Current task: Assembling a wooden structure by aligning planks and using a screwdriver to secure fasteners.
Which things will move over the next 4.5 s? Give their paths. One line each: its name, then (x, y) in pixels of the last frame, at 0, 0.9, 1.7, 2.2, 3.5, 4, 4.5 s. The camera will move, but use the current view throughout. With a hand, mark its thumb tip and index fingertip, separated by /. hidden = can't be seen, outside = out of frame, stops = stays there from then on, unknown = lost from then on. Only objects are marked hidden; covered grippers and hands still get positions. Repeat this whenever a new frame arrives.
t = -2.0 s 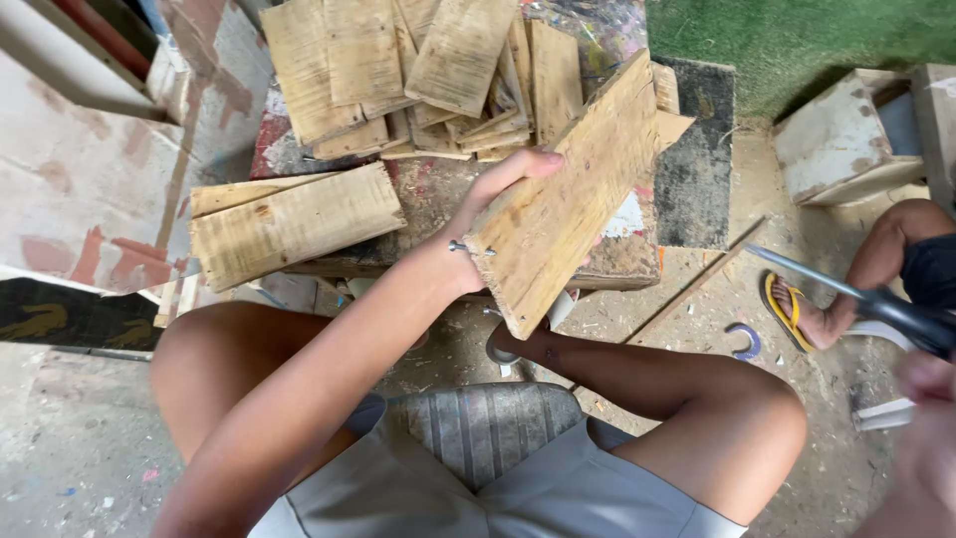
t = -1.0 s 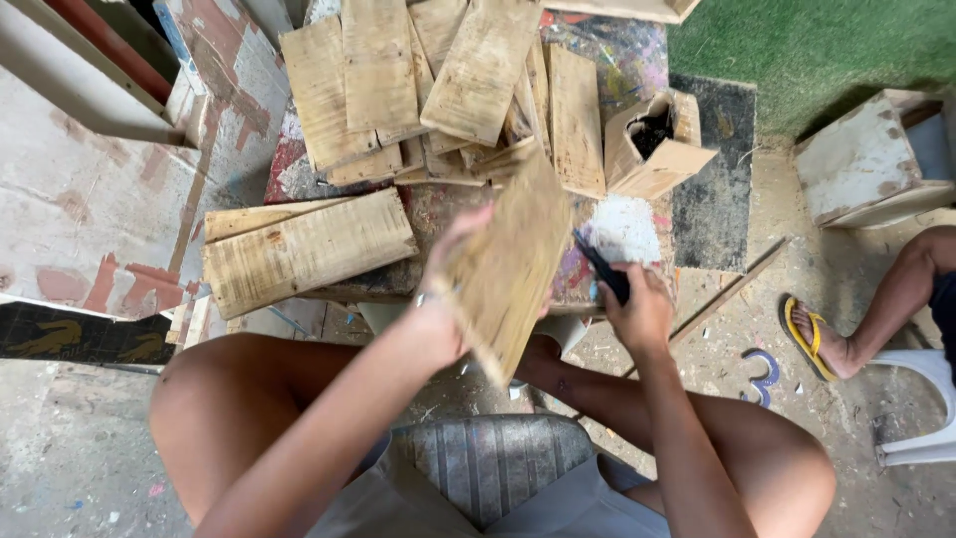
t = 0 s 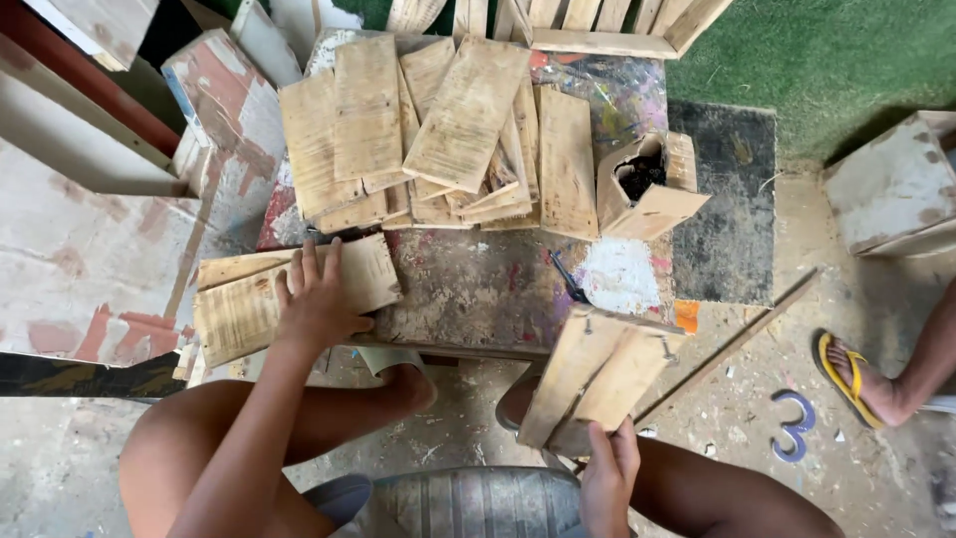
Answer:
wooden plank with two screws: (600, 381) (570, 408) (584, 414) outside (581, 461) (571, 394) (565, 396)
plain wooden plank: (468, 112) (472, 107) (475, 196) (445, 421) (426, 387) (452, 305) (459, 295)
left hand: (372, 327)/(334, 239) (503, 207)/(488, 127) (405, 266)/(483, 243) outside/(437, 518) (303, 507)/(395, 405) (420, 344)/(448, 306) (440, 322)/(447, 304)
right hand: (594, 425)/(605, 393) (582, 441)/(571, 422) (585, 448)/(572, 418) outside (582, 458)/(545, 477) (571, 409)/(542, 424) (566, 409)/(535, 419)

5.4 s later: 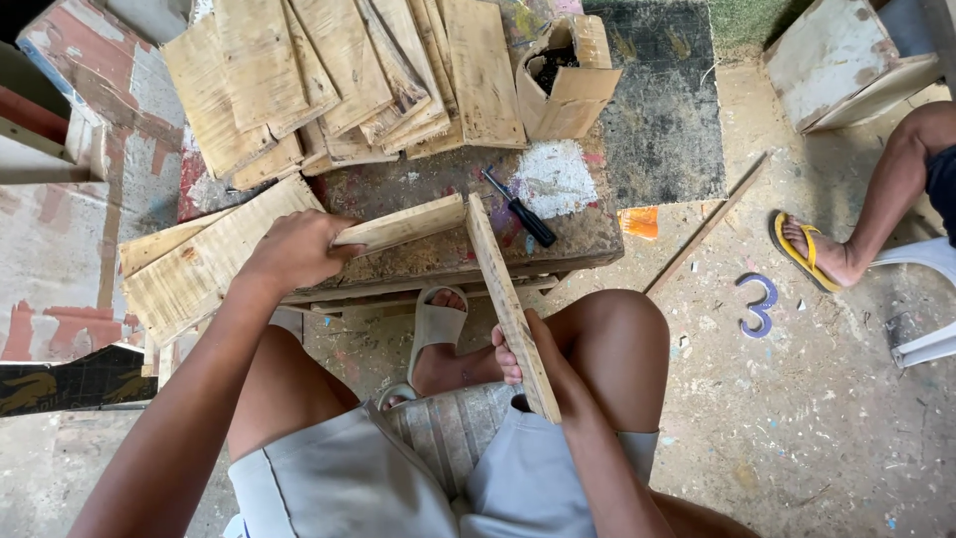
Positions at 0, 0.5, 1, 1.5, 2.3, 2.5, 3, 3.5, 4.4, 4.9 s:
plain wooden plank: (373, 233) (378, 235) (354, 246) (336, 251) (336, 251) (335, 251) (338, 248) (336, 251) (335, 251) (345, 251)
left hand: (357, 250)/(358, 236) (359, 250)/(362, 234) (434, 243)/(431, 209) (433, 225)/(420, 232) (434, 225)/(420, 233) (434, 224)/(422, 232) (447, 223)/(437, 209) (430, 228)/(424, 227) stops
right hand: (521, 313)/(493, 340) (513, 316)/(493, 340) (501, 318)/(489, 345) (498, 321)/(486, 344) (499, 311)/(489, 341) (500, 313)/(490, 341) (500, 309)/(488, 342) (497, 311)/(487, 344) (495, 309)/(485, 341) (515, 312)/(483, 339)

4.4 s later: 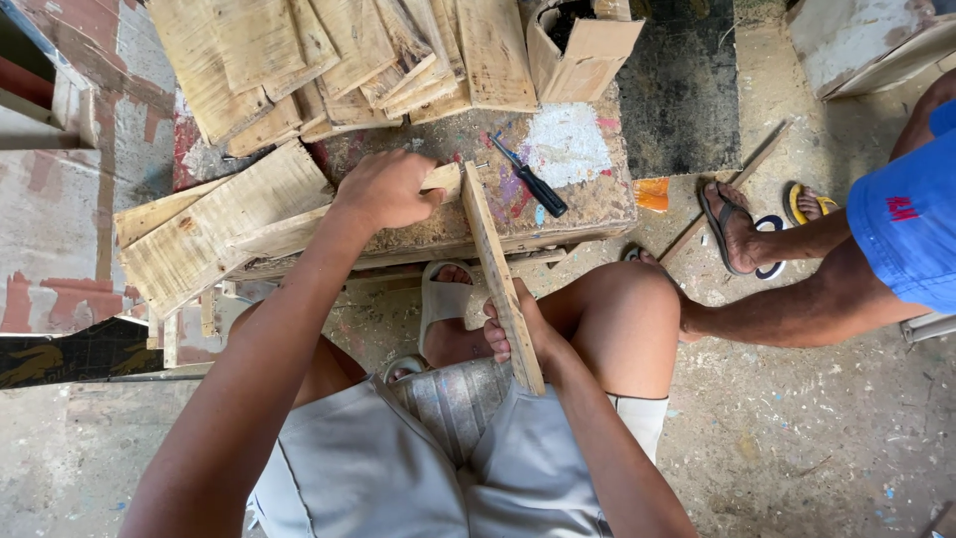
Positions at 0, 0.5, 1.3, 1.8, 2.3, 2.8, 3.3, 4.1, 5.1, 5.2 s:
wooden plank with two screws: (502, 278) (512, 273) (511, 274) (493, 282) (497, 273) (499, 274) (499, 273) (542, 325) (559, 308) (564, 295)
plain wooden plank: (336, 220) (347, 219) (340, 224) (334, 219) (333, 221) (329, 222) (330, 220) (434, 222) (416, 306) (412, 305)
left hand: (438, 194)/(426, 192) (441, 199)/(428, 191) (426, 200)/(411, 199) (431, 194)/(415, 199) (432, 190)/(418, 196) (423, 199)/(418, 196) (433, 191)/(428, 184) (447, 227)/(452, 204) (442, 338)/(417, 294) (446, 335)/(415, 294)
right hand: (503, 281)/(491, 314) (522, 284)/(489, 312) (519, 297)/(502, 283) (500, 292)/(482, 283) (502, 277)/(474, 290) (506, 273)/(472, 301) (505, 276)/(477, 300) (535, 388)/(559, 257) (603, 391)/(571, 264) (617, 368)/(572, 247)

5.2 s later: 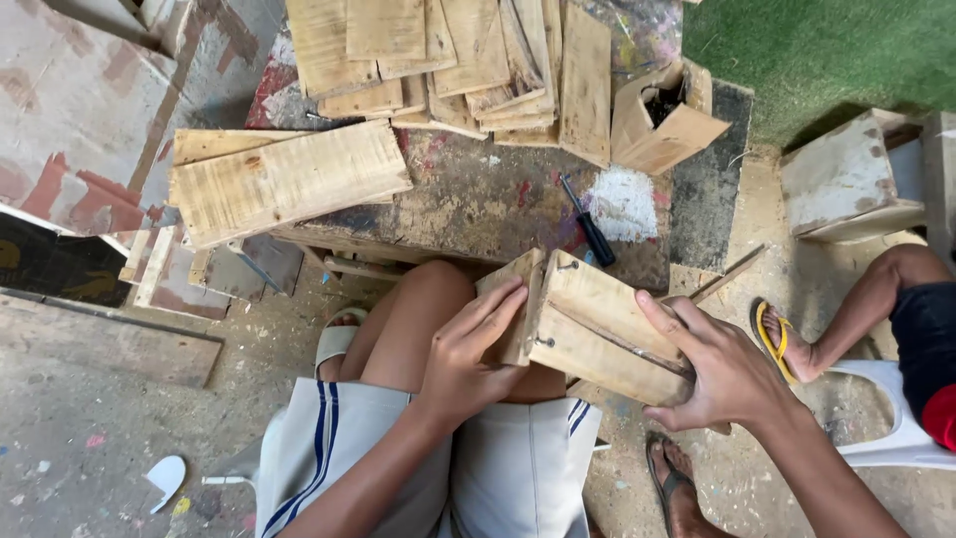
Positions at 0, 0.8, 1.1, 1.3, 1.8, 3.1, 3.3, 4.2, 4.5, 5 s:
wooden plank with two screws: (620, 336) (631, 308) (611, 301) (621, 305) (615, 296) (603, 291) (613, 295) (615, 306) (617, 312) (613, 315)
black-handled screwdriver: (587, 224) (587, 224) (587, 224) (587, 224) (587, 224) (707, 226) (662, 321) (656, 295) (652, 298) (647, 292)
plain wooden plank: (511, 303) (505, 293) (499, 291) (506, 289) (502, 277) (500, 289) (514, 294) (501, 298) (500, 297) (498, 307)
left hand: (532, 341)/(524, 293) (528, 341)/(521, 268) (534, 358)/(522, 217) (545, 350)/(540, 210) (531, 340)/(535, 220) (536, 344)/(532, 223) (549, 349)/(542, 227) (535, 363)/(539, 230) (519, 368)/(538, 216) (605, 278)/(604, 274)
right hand: (654, 416)/(642, 294) (677, 378)/(638, 261) (666, 383)/(627, 260) (675, 386)/(631, 261) (673, 330)/(634, 246) (705, 243)/(665, 212) (686, 350)/(646, 299) (648, 384)/(616, 253) (642, 387)/(612, 257) (631, 381)/(605, 256)

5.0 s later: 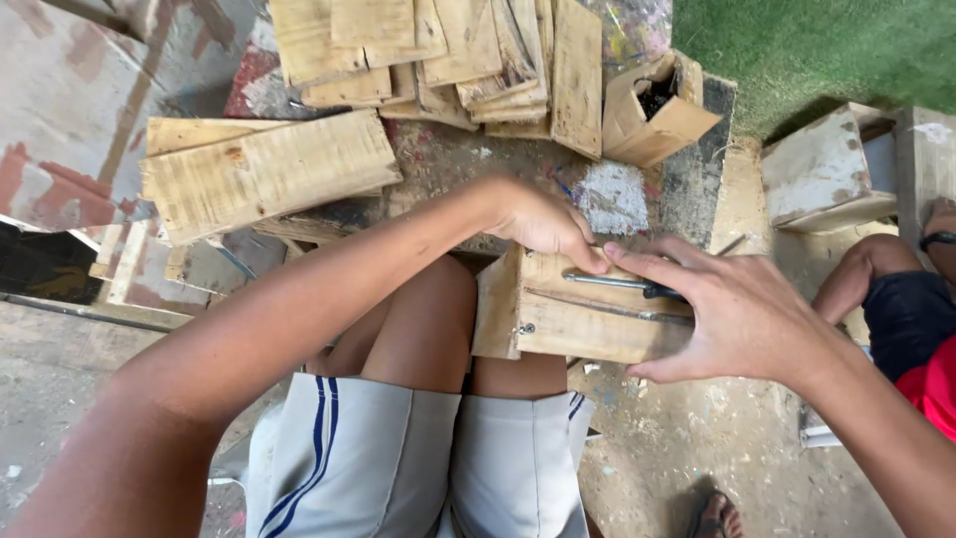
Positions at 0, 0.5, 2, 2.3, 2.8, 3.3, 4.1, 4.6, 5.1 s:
wooden plank with two screws: (615, 311) (622, 307) (601, 297) (620, 306) (622, 297) (592, 295) (625, 318) (608, 301) (607, 300)
black-handled screwdriver: (648, 287) (662, 283) (602, 319) (575, 312) (579, 320) (569, 322) (587, 318) (552, 319) (578, 330)
left hand: (609, 274)/(605, 269) (602, 270)/(597, 252) (595, 272)/(591, 244) (603, 275)/(602, 260) (602, 275)/(599, 255) (602, 279)/(599, 253) (599, 288)/(597, 261) (604, 275)/(605, 262) (604, 277)/(603, 255)
right hand: (634, 376)/(607, 251) (653, 360)/(634, 247) (681, 366)/(627, 314) (637, 345)/(619, 300) (724, 316)/(674, 321) (612, 364)/(674, 336) (605, 349)/(725, 301) (623, 337)/(609, 305) (695, 344)/(602, 320)

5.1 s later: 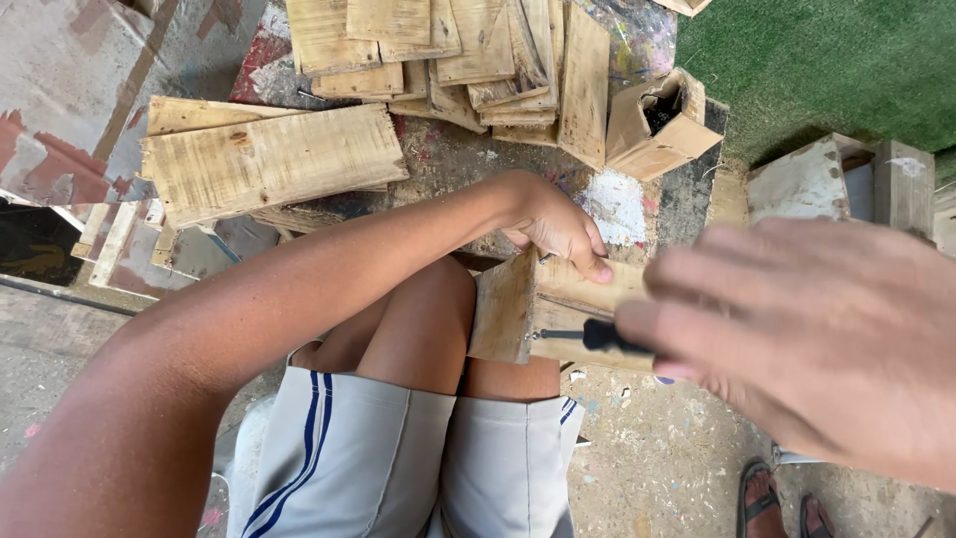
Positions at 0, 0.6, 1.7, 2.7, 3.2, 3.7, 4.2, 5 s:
wooden plank with two screws: (609, 308) (625, 329) (620, 326) (645, 332) (640, 336) (646, 339) (610, 339) (625, 337)
black-handled screwdriver: (600, 335) (618, 323) (602, 325) (627, 322) (619, 339) stops
left hand: (610, 285)/(605, 263) (610, 293)/(602, 268) (610, 288)/(606, 273) (610, 291)/(606, 265) (609, 293)/(605, 266) (613, 296)/(609, 264) (624, 306)/(614, 280) (615, 301)/(605, 287)
right hand: (707, 354)/(620, 326) (642, 364)/(674, 268) (640, 375)/(648, 285) (658, 364)/(680, 293) (675, 362)/(648, 311) (654, 374)/(718, 348) (609, 360)/(700, 310) (643, 361)/(687, 298)

